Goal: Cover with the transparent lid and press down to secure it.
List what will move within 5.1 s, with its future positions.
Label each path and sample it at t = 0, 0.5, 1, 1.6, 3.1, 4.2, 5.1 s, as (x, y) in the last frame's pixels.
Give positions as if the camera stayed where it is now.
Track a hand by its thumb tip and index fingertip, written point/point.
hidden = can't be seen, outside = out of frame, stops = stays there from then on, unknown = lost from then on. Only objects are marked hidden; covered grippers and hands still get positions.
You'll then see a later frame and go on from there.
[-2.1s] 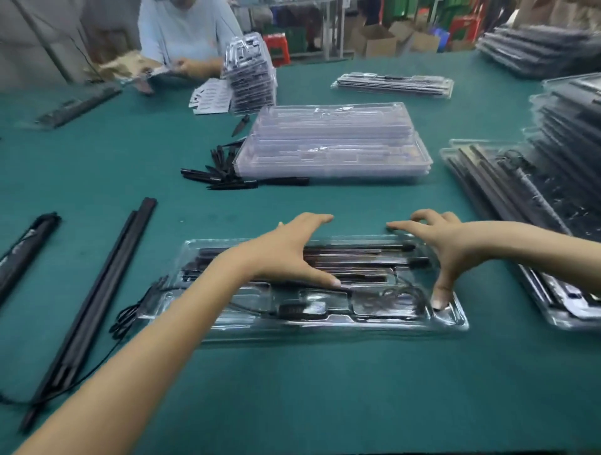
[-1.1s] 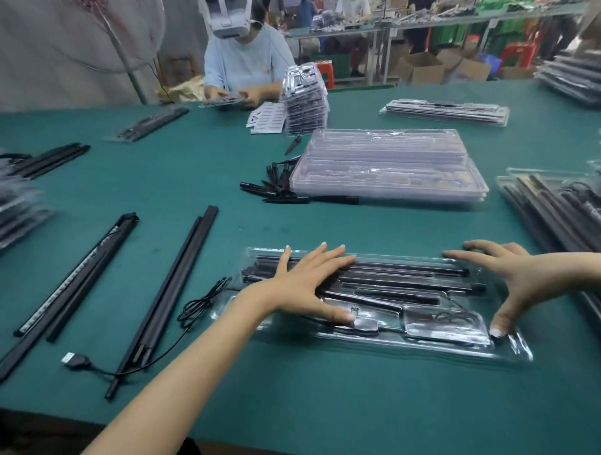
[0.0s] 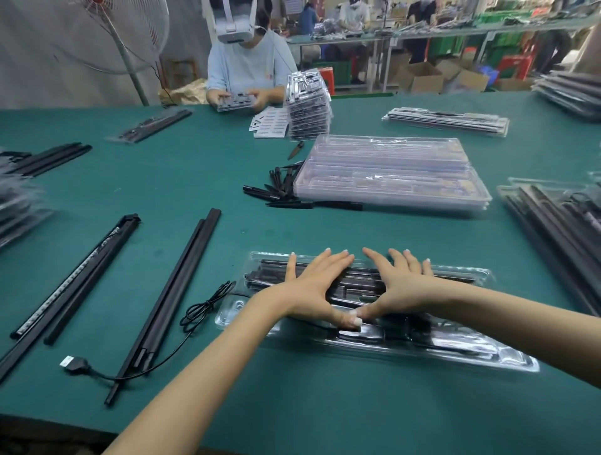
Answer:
clear plastic tray with black lamp parts: (371, 308) (371, 308) (371, 308) (371, 308) (369, 307) (390, 303) (390, 303)
transparent plastic lid: (371, 305) (367, 304) (365, 303) (367, 303) (369, 305) (392, 300) (384, 302)
black USB cable: (203, 310) (203, 310) (203, 310) (203, 310) (205, 294) (241, 289) (229, 286)
left hand: (360, 323)/(354, 254) (364, 326)/(359, 254) (369, 317)/(368, 254) (368, 321)/(362, 258) (229, 284)/(233, 277) (241, 298)/(239, 313) (263, 294)/(243, 300)
right hand: (348, 316)/(363, 245) (350, 319)/(360, 245) (363, 315)/(364, 248) (364, 315)/(364, 250) (349, 317)/(353, 251) (324, 281)/(332, 224) (261, 304)/(231, 233)

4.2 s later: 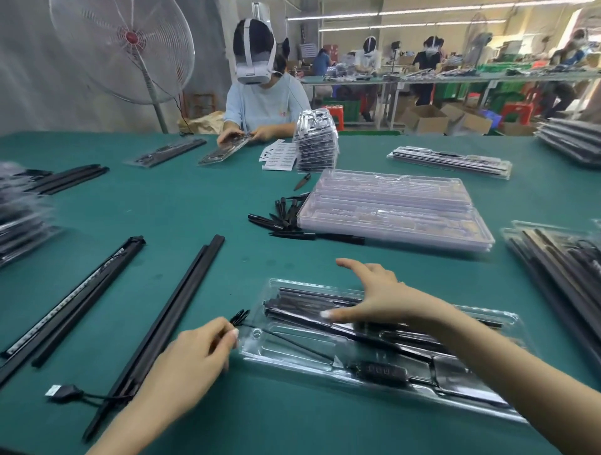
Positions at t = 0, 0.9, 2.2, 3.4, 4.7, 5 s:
black USB cable: (235, 322) (227, 319) (230, 318) (221, 338) (215, 341) (214, 346)
left hand: (235, 331)/(232, 346) (257, 328)/(237, 333) (248, 324)/(236, 331) (253, 350)/(215, 306) (221, 344)/(238, 333) (220, 350)/(236, 340)
right hand: (321, 318)/(332, 259) (256, 338)/(231, 261) (303, 276)/(300, 266) (211, 321)/(228, 319) (235, 321)/(244, 321) (235, 318)/(243, 320)

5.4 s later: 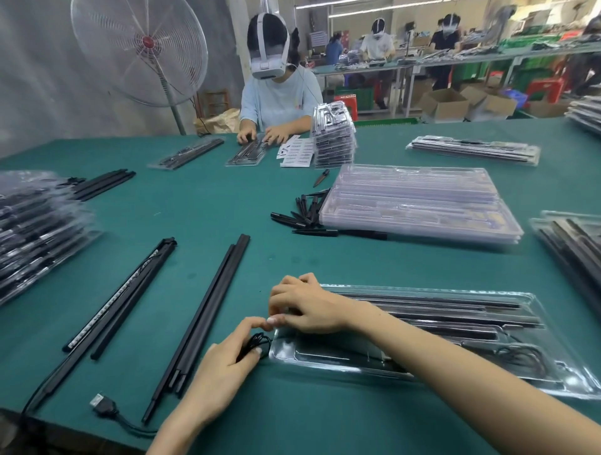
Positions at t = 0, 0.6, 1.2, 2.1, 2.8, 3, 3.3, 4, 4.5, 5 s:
black USB cable: (255, 345) (251, 357) (263, 356) (267, 360) (274, 356) (272, 354) (272, 349) (270, 350) (263, 378) (255, 366)
left hand: (266, 346)/(277, 327) (280, 368)/(280, 344) (300, 377)/(287, 354) (299, 372)/(295, 346) (306, 351)/(289, 347) (296, 347)/(287, 347) (288, 348)/(284, 348) (292, 343)/(281, 327) (286, 382)/(295, 355) (288, 375)/(283, 335)
right hand: (265, 318)/(275, 323) (259, 321)/(278, 332) (291, 384)/(299, 356) (305, 346)/(308, 353) (314, 341)/(308, 345) (297, 356)/(298, 353) (300, 346)/(300, 350) (294, 351)/(296, 352) (301, 339)/(304, 346) (306, 306)/(310, 288)

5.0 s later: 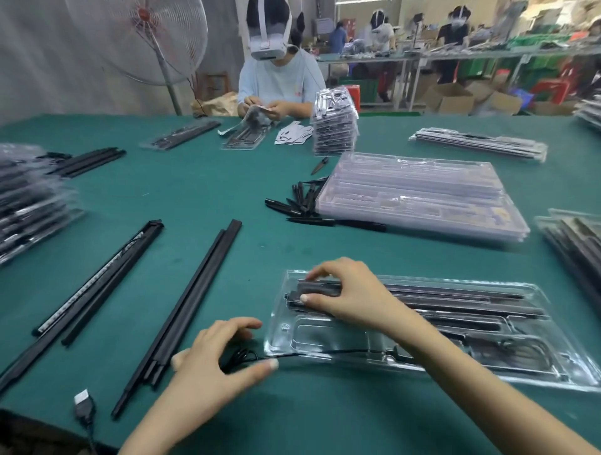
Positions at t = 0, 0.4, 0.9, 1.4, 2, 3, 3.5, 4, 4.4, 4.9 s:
clear plastic tray with black lamp parts: (421, 326) (419, 326) (416, 325) (417, 323) (417, 325) (414, 303) (417, 308) (420, 310) (410, 306) (410, 306)
transparent plastic lid: (421, 324) (419, 323) (416, 322) (417, 320) (417, 322) (413, 301) (415, 305) (417, 308) (407, 306) (405, 307)
black USB cable: (238, 360) (270, 334) stops
left hand: (272, 372)/(270, 327) (283, 330)/(276, 317) (290, 323)/(275, 321) (297, 328)/(269, 318) (293, 308)/(271, 323) (321, 271)/(316, 285) (335, 266)/(308, 267) (359, 264)/(351, 218) (391, 291)/(403, 260) (383, 287)/(392, 256)
right hand: (297, 297)/(302, 278) (280, 337)/(269, 280) (284, 331)/(253, 265) (288, 320)/(253, 268) (333, 258)/(326, 238) (502, 279)/(497, 293) (503, 283)/(497, 294) (481, 285)/(518, 284) (432, 300)/(415, 264) (417, 298)/(403, 269)

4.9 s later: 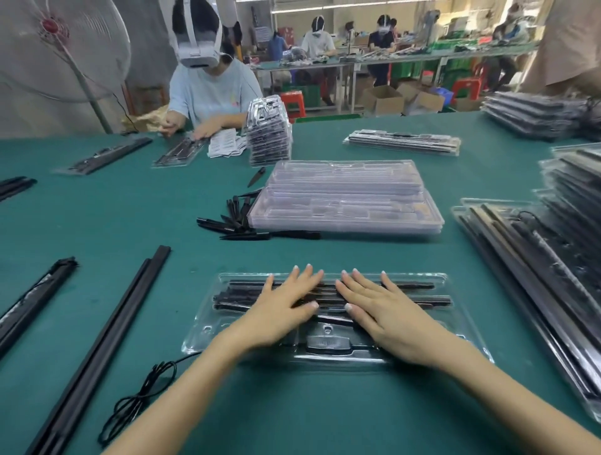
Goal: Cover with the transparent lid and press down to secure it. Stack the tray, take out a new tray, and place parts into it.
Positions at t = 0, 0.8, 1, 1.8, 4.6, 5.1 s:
clear plastic tray with black lamp parts: (333, 319) (333, 319) (333, 319) (333, 319) (471, 418) (432, 392)
transparent plastic lid: (333, 316) (333, 316) (331, 315) (324, 316) outside (580, 302)
left hand: (314, 297)/(322, 265) (312, 292)/(315, 258) (305, 281)/(304, 250) (308, 283)/(315, 265) (527, 246)/(529, 258) (555, 275)/(493, 265)
right hand: (346, 304)/(334, 275) (339, 287)/(330, 255) (338, 286)/(330, 258) (336, 288)/(329, 254) (444, 419)/(535, 351) unknown

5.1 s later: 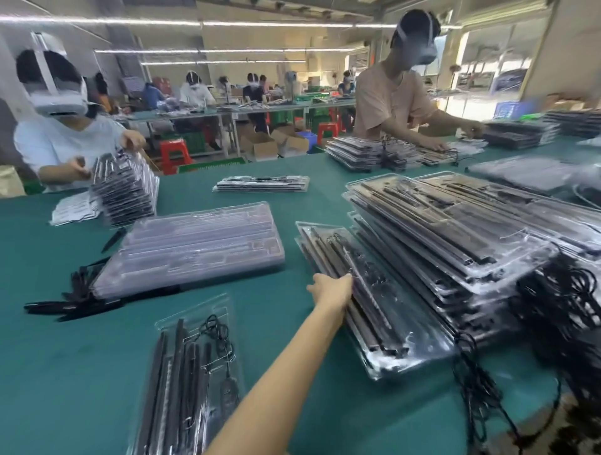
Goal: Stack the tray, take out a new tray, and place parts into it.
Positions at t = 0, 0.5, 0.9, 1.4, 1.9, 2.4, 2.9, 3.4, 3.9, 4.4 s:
clear plastic tray with black lamp parts: (234, 408) (210, 400) (162, 397) (200, 369) (199, 374) (214, 363) (207, 362) (212, 362) (207, 365) (213, 363)
left hand: (350, 278)/(319, 280) (272, 281)/(260, 258) outside/(142, 449) outside/(132, 434) outside outside outside/(47, 442) outside/(61, 438) outside (53, 454)/(58, 447)

